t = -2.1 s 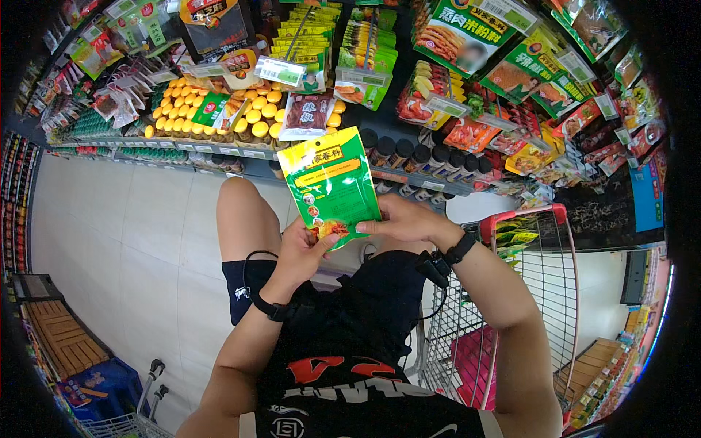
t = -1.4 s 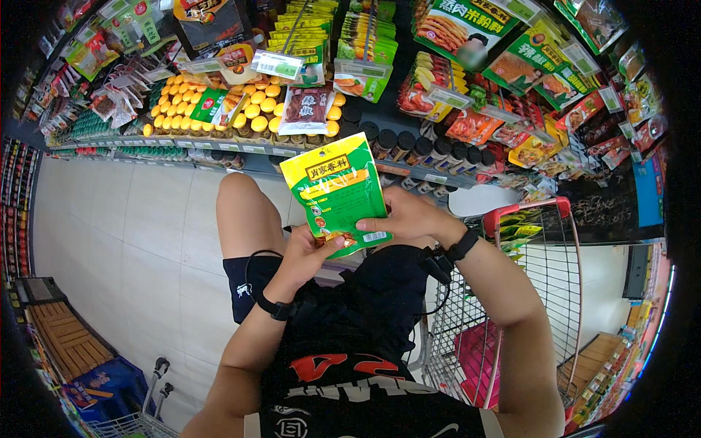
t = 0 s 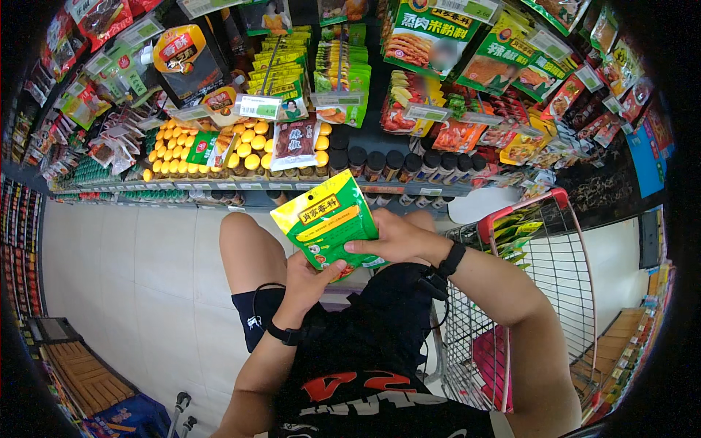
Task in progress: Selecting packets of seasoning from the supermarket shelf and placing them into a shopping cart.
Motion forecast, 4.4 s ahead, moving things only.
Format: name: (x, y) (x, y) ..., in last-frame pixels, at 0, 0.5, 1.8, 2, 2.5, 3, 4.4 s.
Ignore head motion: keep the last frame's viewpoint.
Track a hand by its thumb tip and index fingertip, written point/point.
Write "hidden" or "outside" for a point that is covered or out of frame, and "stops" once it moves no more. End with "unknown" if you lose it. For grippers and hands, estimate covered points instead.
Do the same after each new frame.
green and yellow chicken stew seasoning packet: (329, 224) (336, 224) (309, 217) (345, 215) (333, 242) (343, 256) (623, 235)
left hand: (342, 263)/(338, 246) (338, 263)/(336, 250) (326, 255)/(320, 247) (351, 272)/(331, 239) (328, 260)/(323, 245) (338, 268)/(330, 245) (343, 254)/(341, 244)
right hand: (348, 253)/(338, 237) (347, 247)/(340, 236) (340, 259)/(345, 232) (343, 282)/(333, 242) (340, 262)/(346, 247) (343, 252)/(347, 238) (627, 218)/(623, 204)

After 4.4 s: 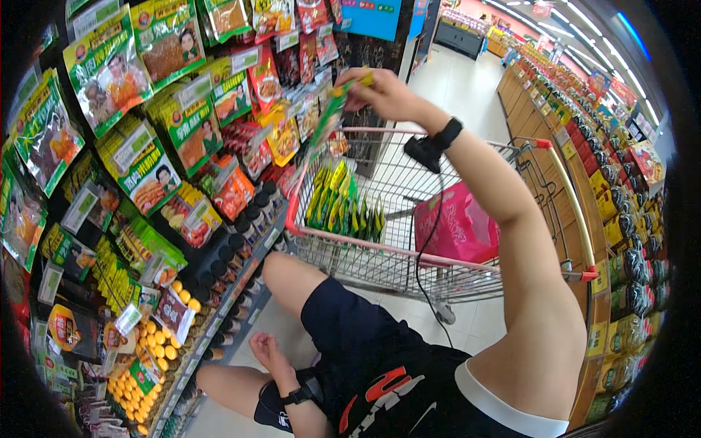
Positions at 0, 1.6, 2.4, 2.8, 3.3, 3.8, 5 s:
green and yellow chicken stew seasoning packet: (329, 115) (387, 221) (387, 222) (389, 220) stops
left hand: (269, 337)/(260, 334) (277, 336)/(277, 338) (278, 336)/(277, 337) (278, 336)/(279, 337) (282, 335)/(281, 336) (285, 332)/(284, 333) (277, 345)/(277, 346)
right hand: (351, 87)/(339, 86) (396, 233)/(390, 225) (399, 211)/(403, 224) (394, 216)/(387, 228) (390, 224)/(388, 235) (405, 169)/(405, 176) (270, 311)/(256, 303)

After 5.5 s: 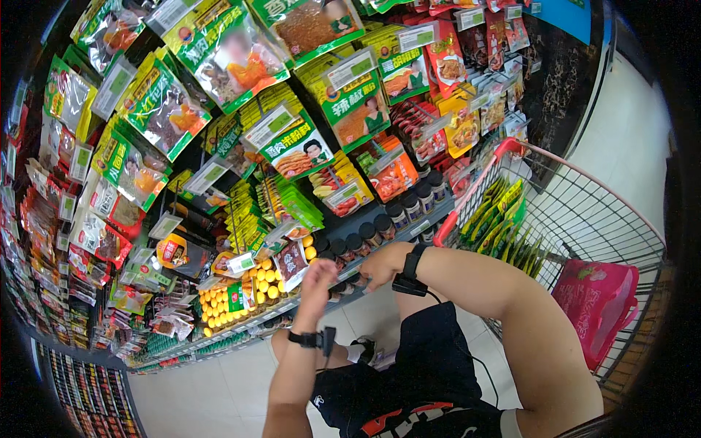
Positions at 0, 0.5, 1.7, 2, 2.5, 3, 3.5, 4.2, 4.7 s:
green and yellow black sesame packet: (517, 210) (517, 210) (517, 210) (517, 210) (517, 210) (517, 210) (517, 210) (517, 210) (530, 195)
left hand: (334, 272)/(334, 268) (285, 173)/(263, 162) (269, 187)/(270, 186) (276, 197)/(276, 192) (310, 223)/(313, 222) (398, 348)/(397, 349) (384, 359)/(388, 364) (382, 351)/(382, 358) (384, 352)/(385, 358)
right hand: (372, 292)/(375, 279) (374, 278)/(370, 269) (374, 279)/(367, 271) (371, 282)/(368, 272) (372, 286)/(374, 275) (370, 287)/(372, 273) (382, 265)/(380, 252) (569, 226)/(573, 220) (543, 206)/(535, 175)

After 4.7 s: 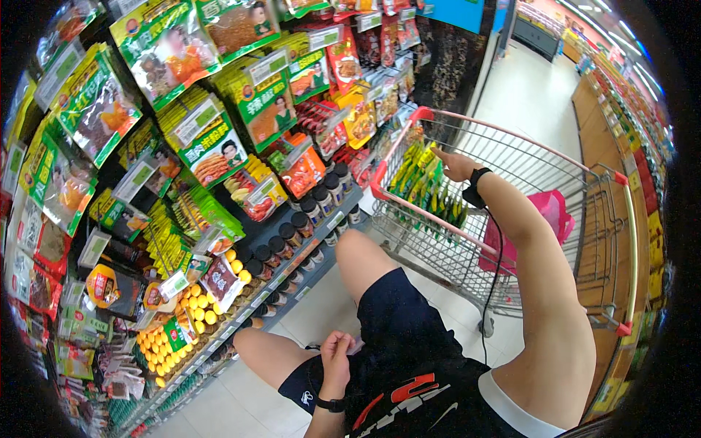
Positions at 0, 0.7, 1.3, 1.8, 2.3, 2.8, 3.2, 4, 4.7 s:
green and yellow black sesame packet: (434, 162) (450, 122) (307, 305) (294, 303) (282, 283) (200, 283) (147, 266) (128, 253) (125, 233)
left hand: (345, 335)/(348, 341) (356, 331)/(361, 337) (330, 352)/(316, 313) (302, 328)/(286, 321) (308, 322)/(282, 311) (219, 306)/(211, 299) (161, 287)/(155, 278) (142, 272)/(139, 264) (129, 254)/(133, 255)
right hand: (448, 170)/(435, 147) (467, 96)/(461, 85) (296, 259)/(297, 254) (316, 310)/(306, 300) (306, 296)/(296, 290) (313, 304)/(304, 289) (325, 313)/(321, 305) (329, 320)/(328, 313) (330, 313)/(331, 304)

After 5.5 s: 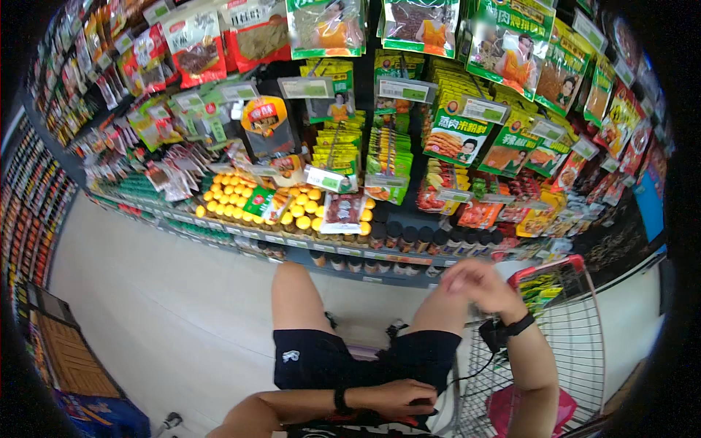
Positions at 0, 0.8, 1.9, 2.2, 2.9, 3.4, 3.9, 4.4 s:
green and yellow black sesame packet: hidden (548, 295) (545, 290) (562, 285) (398, 317) (385, 290) (390, 304) (396, 272)
left hand: (432, 409)/(431, 405) (393, 359)/(390, 365) (382, 349)/(379, 351) (380, 355)/(378, 357) (367, 322)/(385, 324) (358, 308)/(357, 302) (369, 316)/(365, 307) (353, 310)/(356, 296)
right hand: (454, 285)/(447, 277) (563, 302)/(563, 301) (550, 296)/(550, 298) (578, 275)/(575, 281) (430, 315)/(429, 309) (414, 312)/(420, 288) (428, 299)/(434, 297) (422, 304)/(421, 292)

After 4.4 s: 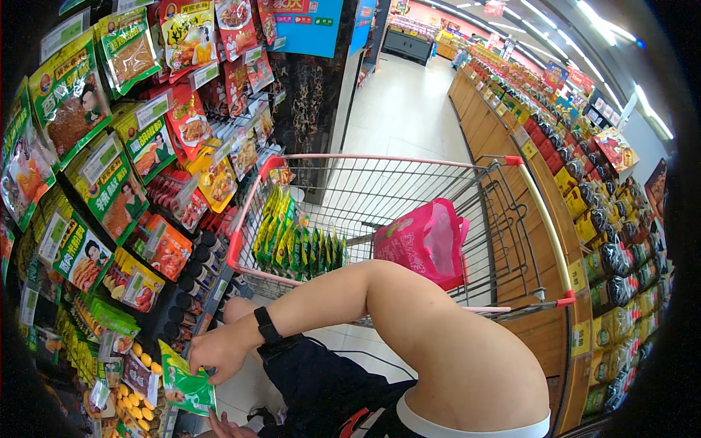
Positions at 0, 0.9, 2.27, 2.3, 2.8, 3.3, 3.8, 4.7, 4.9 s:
green and yellow black sesame packet: (187, 381) (195, 364) (222, 379) (221, 380) (182, 390) (75, 388) (60, 376) (55, 377) hidden
left hand: (223, 425)/(211, 416) (236, 413)/(224, 413) (231, 397)/(202, 392) (228, 398)/(201, 394) (204, 406)/(196, 399) (82, 401)/(87, 402) (67, 388)/(70, 389) unknown
right hand: (215, 383)/(206, 376) (194, 367)/(179, 357) (226, 380)/(207, 373) (226, 381)/(208, 375) (222, 381)/(202, 363) (235, 400)/(224, 390) (229, 389)/(221, 379) (225, 391)/(224, 376) (223, 392)/(222, 378)

